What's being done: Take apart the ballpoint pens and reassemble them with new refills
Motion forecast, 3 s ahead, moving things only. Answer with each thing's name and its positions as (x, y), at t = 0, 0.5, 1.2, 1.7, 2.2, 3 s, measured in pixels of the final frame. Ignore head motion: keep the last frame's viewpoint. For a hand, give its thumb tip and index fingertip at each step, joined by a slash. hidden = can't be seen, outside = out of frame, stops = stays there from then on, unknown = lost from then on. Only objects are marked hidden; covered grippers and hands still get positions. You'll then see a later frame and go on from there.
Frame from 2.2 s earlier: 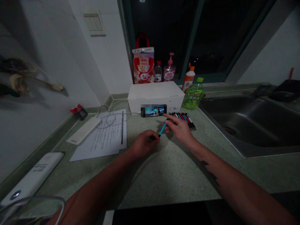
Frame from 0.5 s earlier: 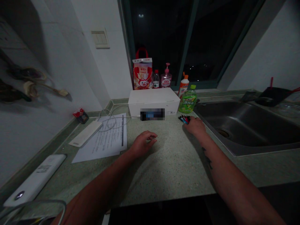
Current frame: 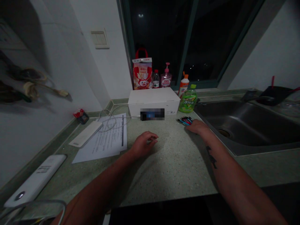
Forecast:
bunch of ballpoint pens: (186, 122) (165, 123) (147, 131) (150, 129) (155, 130) (119, 132)
left hand: (155, 141)/(157, 139) (158, 137)/(155, 129) (154, 131)/(155, 129) (158, 128)/(155, 129) (160, 132)/(157, 130) (123, 134)/(116, 132)
right hand: (187, 128)/(191, 126) (168, 130)/(170, 126) (149, 141)/(148, 132) (154, 143)/(156, 127) (157, 131)/(156, 122) (173, 127)/(173, 115)

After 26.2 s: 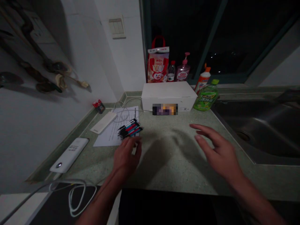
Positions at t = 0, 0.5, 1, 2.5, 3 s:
blue ballpoint pen: hidden hidden (139, 133) (163, 132) (167, 129)
right hand: (198, 136)/(194, 126) (162, 134)/(158, 130) (163, 134)/(159, 131) (164, 132)/(162, 131) (168, 131)/(166, 129)

